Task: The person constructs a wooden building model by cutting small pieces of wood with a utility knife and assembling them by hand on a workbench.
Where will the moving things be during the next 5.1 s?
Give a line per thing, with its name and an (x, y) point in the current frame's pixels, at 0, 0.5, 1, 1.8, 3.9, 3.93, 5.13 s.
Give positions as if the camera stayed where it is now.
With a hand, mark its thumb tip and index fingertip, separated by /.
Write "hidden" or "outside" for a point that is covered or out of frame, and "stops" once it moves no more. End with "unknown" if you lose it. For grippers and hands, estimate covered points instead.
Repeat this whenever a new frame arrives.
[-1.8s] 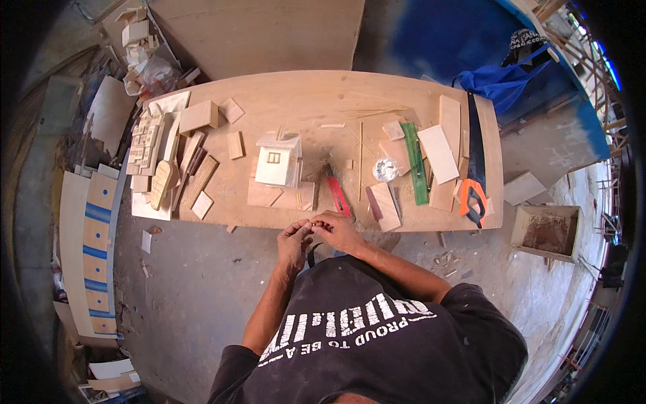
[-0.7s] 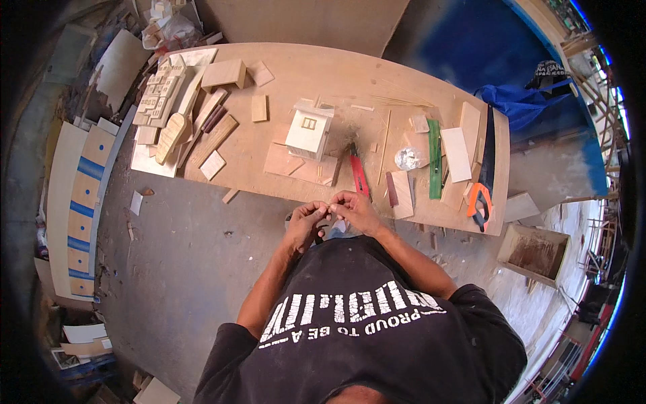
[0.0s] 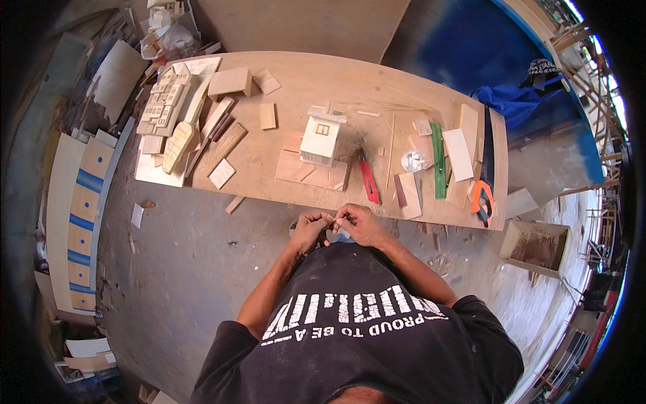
red utility knife: (368, 178) (368, 178) (368, 178) (366, 174) (359, 130) (360, 131) (367, 129)
tiny wooden stick piece: (334, 219) (348, 172) (340, 176) hidden hidden hidden hidden
left hand: (331, 219)/(334, 223) (281, 201)/(283, 206) (258, 180)/(256, 179) (274, 202)/(272, 202) (357, 146)/(351, 144) (356, 145)/(350, 143) (364, 227)/(361, 224)
right hand: (339, 220)/(339, 220) (347, 173)/(348, 172) (340, 176)/(343, 175) (370, 171)/(369, 166) (383, 126)/(385, 124) (382, 126)/(385, 124) (397, 119)/(396, 115)

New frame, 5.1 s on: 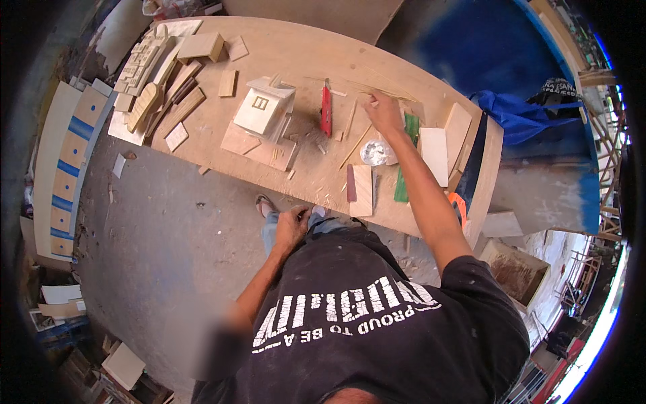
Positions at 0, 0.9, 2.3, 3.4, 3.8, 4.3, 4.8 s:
wooden sanding block with maroon strip: (360, 190) (381, 192) (373, 203) stops
left hand: (309, 214)/(307, 211) (317, 200)/(317, 197) (319, 173)/(321, 165) (336, 187)/(341, 184) (330, 184)/(334, 181) (302, 185)/(298, 178) (293, 195)/(287, 177)
right hand: (367, 103)/(368, 98) (379, 209)/(389, 193) (401, 192)/(408, 184) (342, 194)/(340, 183) (341, 193)/(342, 185) (336, 168)/(339, 166) (318, 149)/(318, 147)

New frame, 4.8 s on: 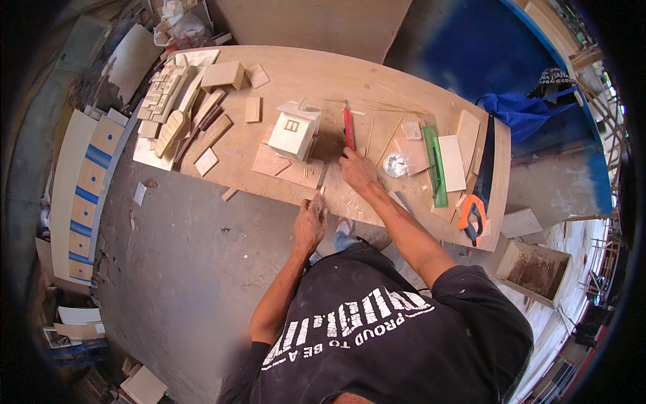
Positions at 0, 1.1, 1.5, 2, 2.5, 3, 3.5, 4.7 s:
red utility knife: (349, 128) (351, 118) (367, 113) (371, 118) stops
thin wooden stick: hidden (403, 109) (403, 109) (403, 109) (394, 111) (390, 106) (337, 210) (293, 210)
left hand: (324, 211)/(317, 194) (340, 197)/(337, 187) (338, 195)/(335, 188) (341, 188)/(338, 183) (346, 184)/(343, 176) (364, 184)/(365, 171) (340, 214)/(344, 213) (293, 201)/(293, 196)
right hand: (344, 166)/(343, 165) (347, 134)/(355, 127) (365, 126)/(368, 128) (421, 114)/(417, 112) (409, 109)/(407, 109) (413, 129)/(412, 127) (343, 201)/(349, 199) (324, 179)/(324, 178)

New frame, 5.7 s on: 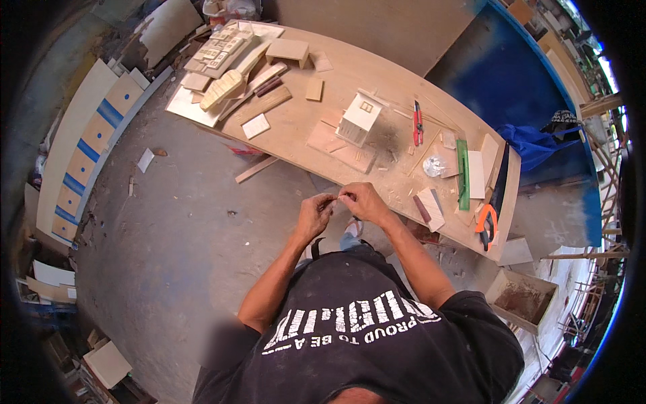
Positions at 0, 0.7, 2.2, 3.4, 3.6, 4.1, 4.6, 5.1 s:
pale square wood piece: (255, 126) (255, 126) (255, 126) (255, 126) (255, 126) (259, 125) (262, 128) (281, 142)
thin wooden stick: (336, 199) (313, 194) (283, 162) (305, 152) (302, 151) (315, 155) stops
left hand: (336, 203)/(335, 197) (313, 173)/(314, 168) (285, 164)/(285, 163) (282, 162)/(291, 147) (283, 160)/(289, 148) (258, 135)/(255, 132) (264, 136)/(262, 130) (283, 150)/(285, 145)
right hand: (343, 197)/(343, 194) (320, 172)/(319, 168) (296, 166)/(296, 163) (299, 156)/(299, 151) (295, 152)/(296, 148) stops

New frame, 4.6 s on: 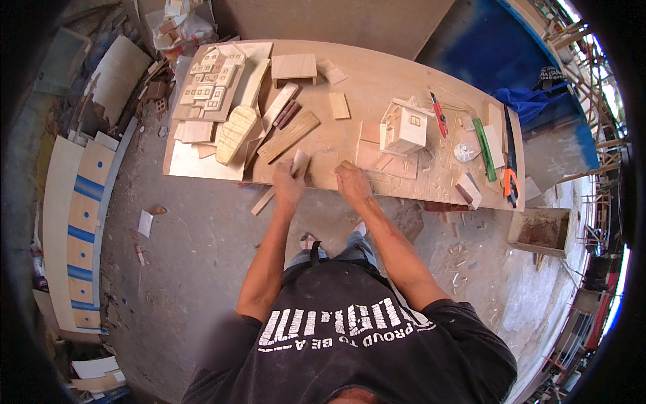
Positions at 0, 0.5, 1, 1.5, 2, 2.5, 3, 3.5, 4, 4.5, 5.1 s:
red utility knife: (439, 114) (439, 114) (439, 114) (439, 114) (439, 114) (439, 114) (439, 114) (450, 117) (340, 200) (335, 193) (336, 191)
pale square wood piece: (300, 165) (326, 173) (329, 174) (308, 165) stops
left hand: (299, 170)/(295, 164) (326, 179)/(324, 173) (328, 178)/(327, 172) (313, 172)/(288, 150) (330, 173)/(295, 146) unknown
right hand: (338, 174)/(338, 175) (339, 175)/(337, 174) (338, 175)/(337, 175) (339, 174)/(336, 174) (338, 176)/(337, 176) (341, 182)/(337, 178) (446, 144)/(446, 141) (446, 132)/(452, 130) (340, 206)/(336, 211) (333, 198)/(332, 204) (335, 196)/(335, 203)

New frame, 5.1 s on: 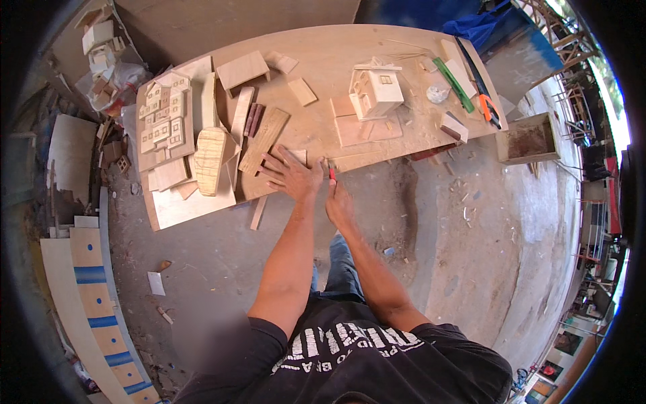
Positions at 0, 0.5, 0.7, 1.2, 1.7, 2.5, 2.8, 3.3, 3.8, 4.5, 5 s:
right hand: (332, 181)/(333, 188) (326, 187)/(340, 174) (329, 183)/(339, 171) (329, 189)/(337, 180) (328, 182)/(336, 167) (328, 184)/(335, 180) (329, 186)/(336, 181) (327, 189)/(333, 184) (329, 185)/(335, 181) (329, 199)/(336, 191) (331, 193)/(335, 188)

